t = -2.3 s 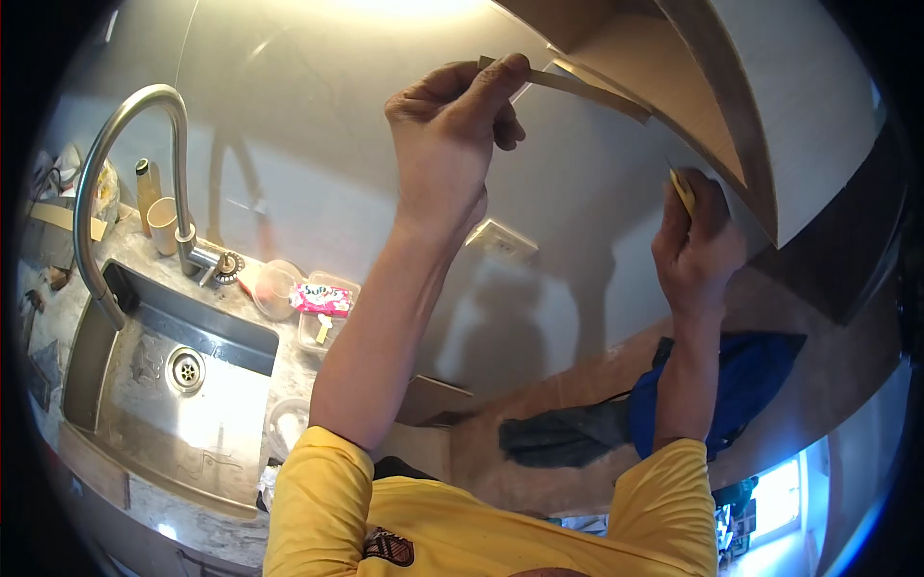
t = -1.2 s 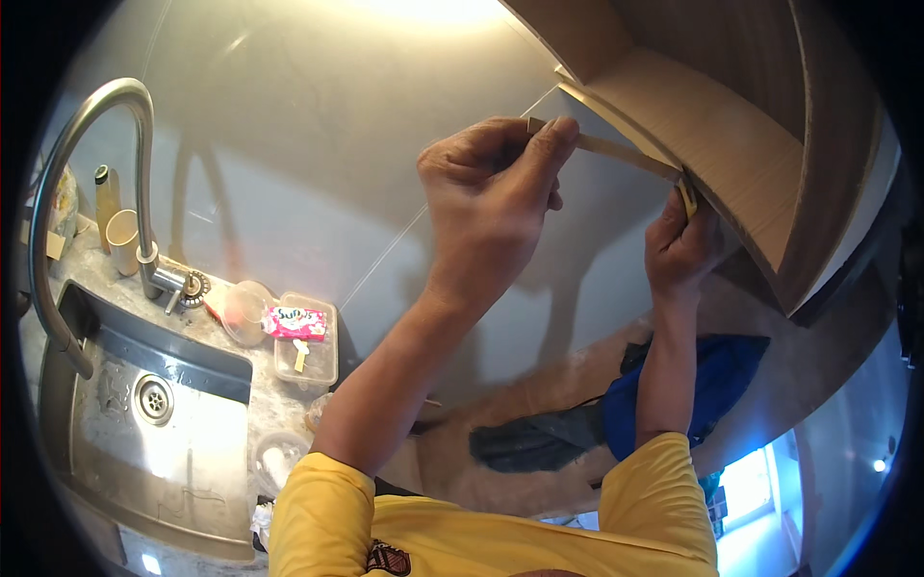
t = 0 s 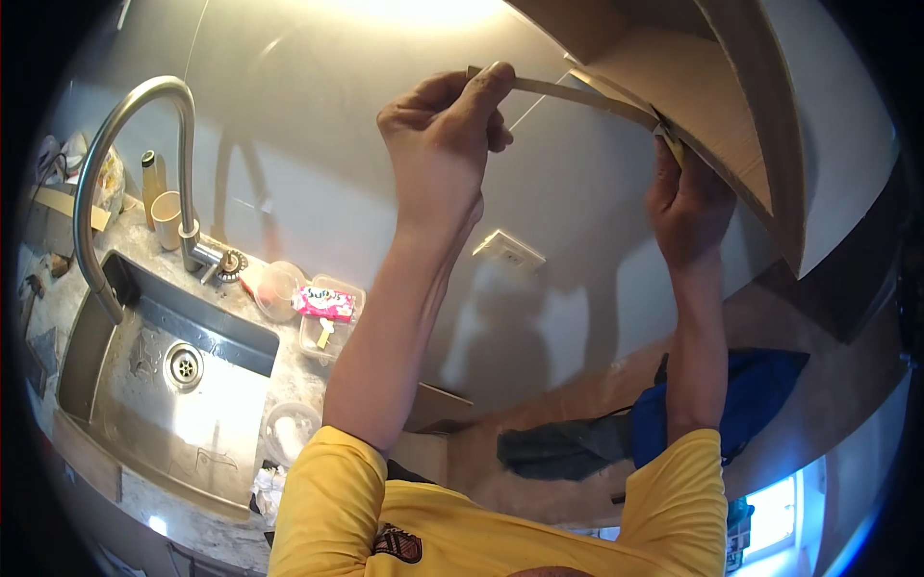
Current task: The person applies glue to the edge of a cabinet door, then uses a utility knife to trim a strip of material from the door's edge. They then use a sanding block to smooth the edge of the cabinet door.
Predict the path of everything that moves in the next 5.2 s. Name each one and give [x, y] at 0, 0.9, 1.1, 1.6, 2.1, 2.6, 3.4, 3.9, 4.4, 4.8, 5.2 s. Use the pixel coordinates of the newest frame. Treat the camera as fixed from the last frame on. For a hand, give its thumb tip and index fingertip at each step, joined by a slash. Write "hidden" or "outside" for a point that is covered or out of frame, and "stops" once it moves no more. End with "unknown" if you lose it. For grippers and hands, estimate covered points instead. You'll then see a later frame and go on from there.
yellow utility knife: [674, 147] [676, 148] [685, 217] [665, 191] [395, 384] [408, 404] [407, 394] [565, 310] [699, 224] [715, 245] [718, 256]
thin beige edge banding strip: [566, 92] [556, 77] [566, 94] [589, 133] hidden hidden hidden hidden [588, 99] [594, 113] [577, 99]
left hand: [509, 71]/[508, 81] [499, 61]/[495, 75] [507, 78]/[510, 96] [465, 76]/[455, 136] [675, 235]/[646, 129] [752, 271]/[736, 177] [722, 249]/[690, 143] [607, 110]/[545, 44] [676, 140]/[666, 138] [668, 127]/[661, 128] [657, 123]/[647, 127]
right hand: [652, 142]/[667, 123] [663, 141]/[671, 128] [655, 196]/[671, 194] [654, 158]/[662, 147] [389, 390]/[393, 379] [409, 412]/[409, 404] [406, 399]/[408, 396] [542, 307]/[547, 304] [642, 148]/[677, 140] [676, 177]/[712, 163] [689, 184]/[709, 180]

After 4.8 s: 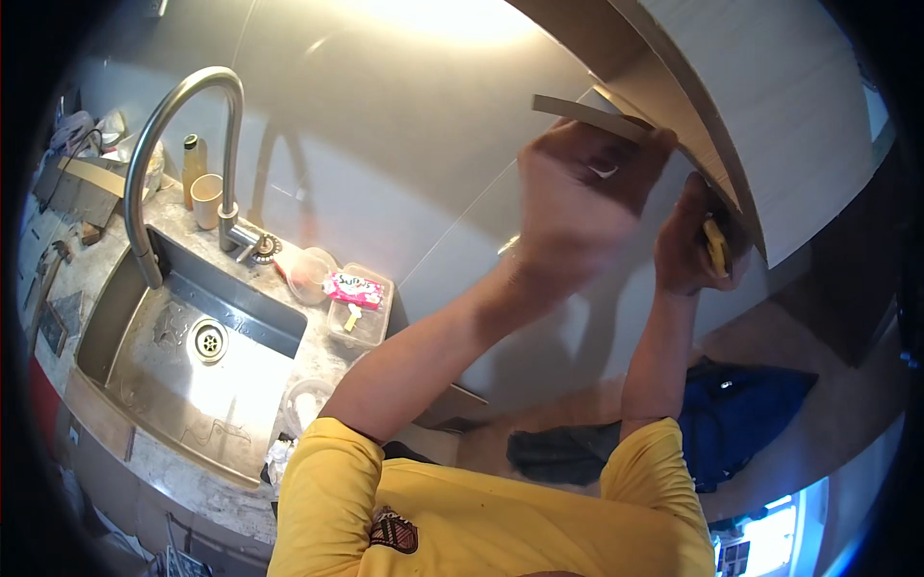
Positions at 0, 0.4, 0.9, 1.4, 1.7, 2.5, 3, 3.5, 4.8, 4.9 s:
yellow utility knife: [716, 245] [717, 254] [693, 192] [683, 160] [688, 157] [676, 142] [677, 142] [673, 140] stops
thin beige edge banding strip: [606, 121] [591, 109] [579, 81] [581, 81] [587, 78] [585, 78] [602, 92] [579, 85] [563, 72] [566, 77]
left hand: [663, 134]/[658, 135] [653, 130]/[646, 134] [609, 98]/[607, 105] [601, 100]/[594, 108] [596, 96]/[590, 113] [582, 80]/[583, 106] [571, 74]/[575, 93] [571, 80]/[574, 98] [552, 69]/[554, 84] [558, 70]/[561, 86]
right hand: [681, 181]/[714, 169] [690, 188]/[709, 184] [682, 191]/[694, 169] [668, 159]/[679, 139] [669, 155]/[680, 136] [658, 141]/[669, 123] stops

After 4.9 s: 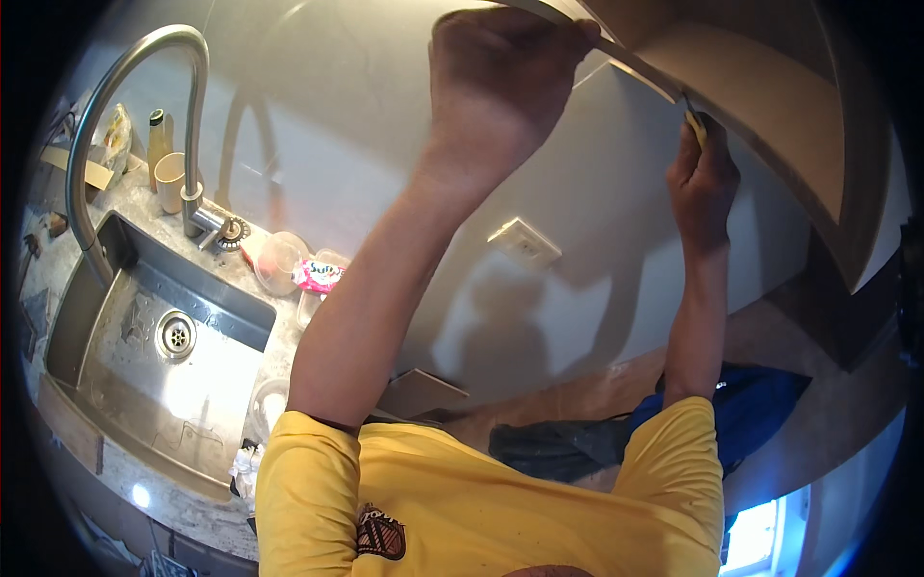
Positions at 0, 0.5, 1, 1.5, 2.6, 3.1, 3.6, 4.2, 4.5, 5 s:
yellow utility knife: [697, 127] [684, 125] [656, 94] [683, 108] [674, 111] [699, 165] [693, 130] [684, 114] stops
thin beige edge banding strip: [598, 42] [565, 47] [534, 25] [582, 46] hidden [599, 36] [586, 30] [580, 23] [569, 28] [554, 16]
left hand: [593, 29]/[595, 49] [559, 57]/[559, 47] [567, 81]/[510, 58] [625, 68]/[610, 65] [627, 80]/[627, 84] [656, 81]/[648, 92] [662, 84]/[653, 95] [652, 72]/[642, 81] [651, 77]/[637, 86] [629, 64]/[621, 74]
right hand: [682, 127]/[694, 112] [678, 128]/[687, 113] [660, 135]/[664, 115] [669, 148]/[681, 136] [681, 155]/[691, 139] [692, 170]/[706, 161] [689, 130]/[701, 109] [676, 115]/[687, 94] [681, 124]/[690, 101] [678, 116]/[686, 98]

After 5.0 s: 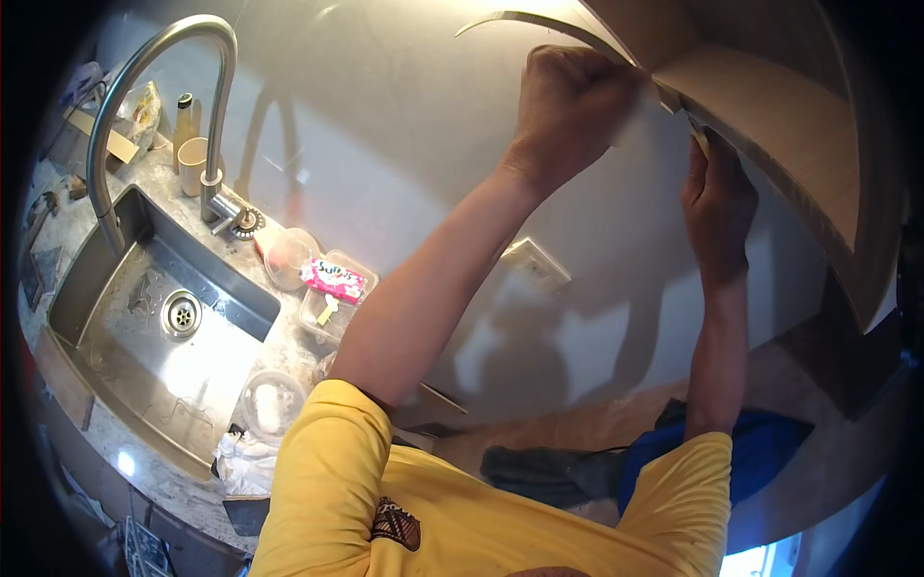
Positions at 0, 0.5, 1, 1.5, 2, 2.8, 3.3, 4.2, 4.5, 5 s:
yellow utility knife: [702, 141] [701, 141] [690, 122] [689, 131] [690, 132] [679, 121] [685, 126] [670, 109] stops
thin beige edge banding strip: [572, 30] [556, 24] [565, 29] [561, 30] [501, 19] [514, 15] [542, 29] [525, 30] [528, 24] [525, 13]
left hand: [645, 82]/[637, 93] [637, 70]/[629, 83] [619, 64]/[618, 73] [616, 65]/[615, 74] [612, 63]/[610, 74] [586, 48]/[586, 62] [580, 45]/[581, 59] [549, 37]/[550, 59] [554, 37]/[554, 52] [551, 31]/[554, 42]
right hand: [696, 140]/[704, 121] [695, 134]/[704, 113] [683, 125]/[690, 105] [682, 129]/[690, 109] [681, 133]/[693, 114] [669, 124]/[680, 100] [677, 133]/[690, 108] [661, 111]/[671, 89] [665, 116]/[679, 95] [659, 118]/[672, 95]

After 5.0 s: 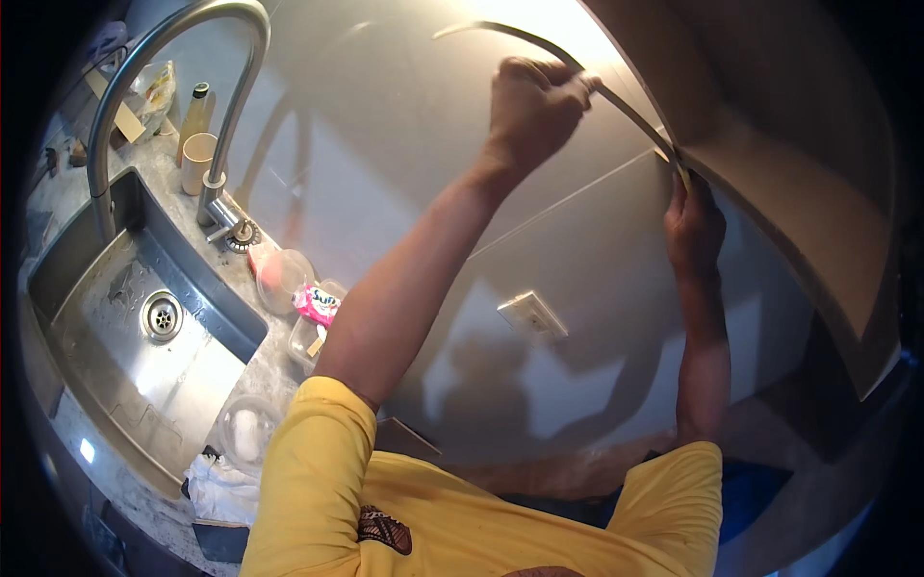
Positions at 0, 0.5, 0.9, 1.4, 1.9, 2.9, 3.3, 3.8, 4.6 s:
yellow utility knife: [683, 176] [684, 177] [673, 162] [691, 177] [677, 175] [664, 154] [669, 166] [669, 163] [667, 156]
thin beige edge banding strip: [567, 59] [561, 75] [545, 67] [549, 52] [554, 60] [540, 57] [544, 57] [534, 74] [534, 71]
left hand: [589, 81]/[589, 92] [583, 85]/[581, 104] [565, 78]/[564, 98] [570, 65]/[567, 82] [569, 69]/[565, 90] [554, 63]/[550, 83] [556, 63]/[550, 83] [541, 74]/[535, 84] [533, 69]/[528, 73]
right hand: [673, 178]/[689, 157] [677, 180]/[690, 162] [668, 164]/[684, 143] [682, 184]/[699, 163] [669, 177]/[684, 155] [660, 168]/[675, 140] [670, 175]/[683, 150] [672, 172]/[687, 146] [673, 172]/[680, 138]

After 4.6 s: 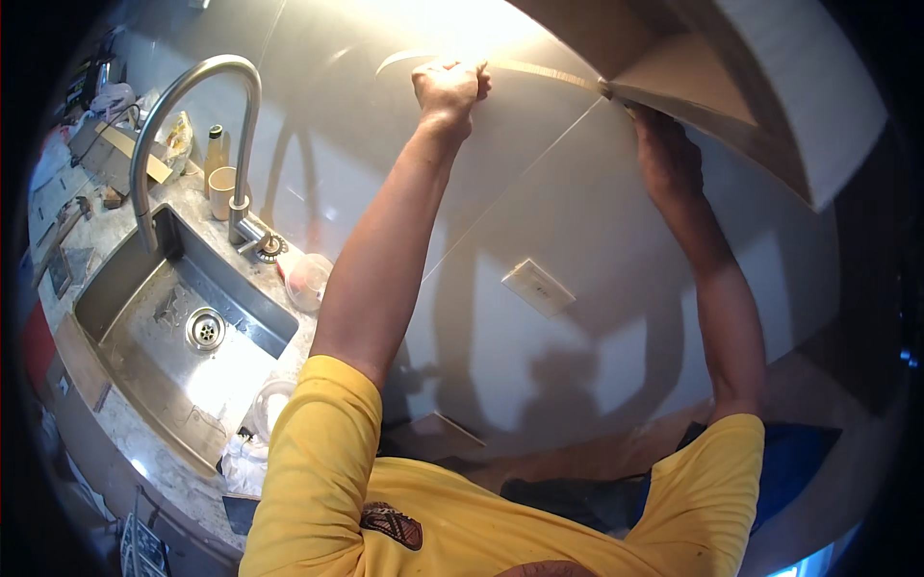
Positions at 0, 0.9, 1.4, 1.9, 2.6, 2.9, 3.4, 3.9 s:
yellow utility knife: [630, 110] [635, 114] [631, 140] [555, 338] [436, 409] [439, 426] [436, 453] [310, 478]
thin beige edge banding strip: [488, 63] [489, 67] [486, 73] [365, 71] [405, 379] [412, 412] hidden hidden
left hand: [488, 62]/[483, 67] [488, 67]/[487, 75] [478, 73]/[477, 78] [355, 74]/[356, 80] [413, 381]/[405, 385] [471, 344]/[451, 318] unknown
right hand: [642, 123]/[635, 88] [646, 126]/[645, 91] [639, 156]/[642, 144] [554, 350]/[558, 344] [418, 403]/[426, 397] [436, 434]/[443, 419] [436, 458]/[435, 448] [325, 469]/[312, 457]

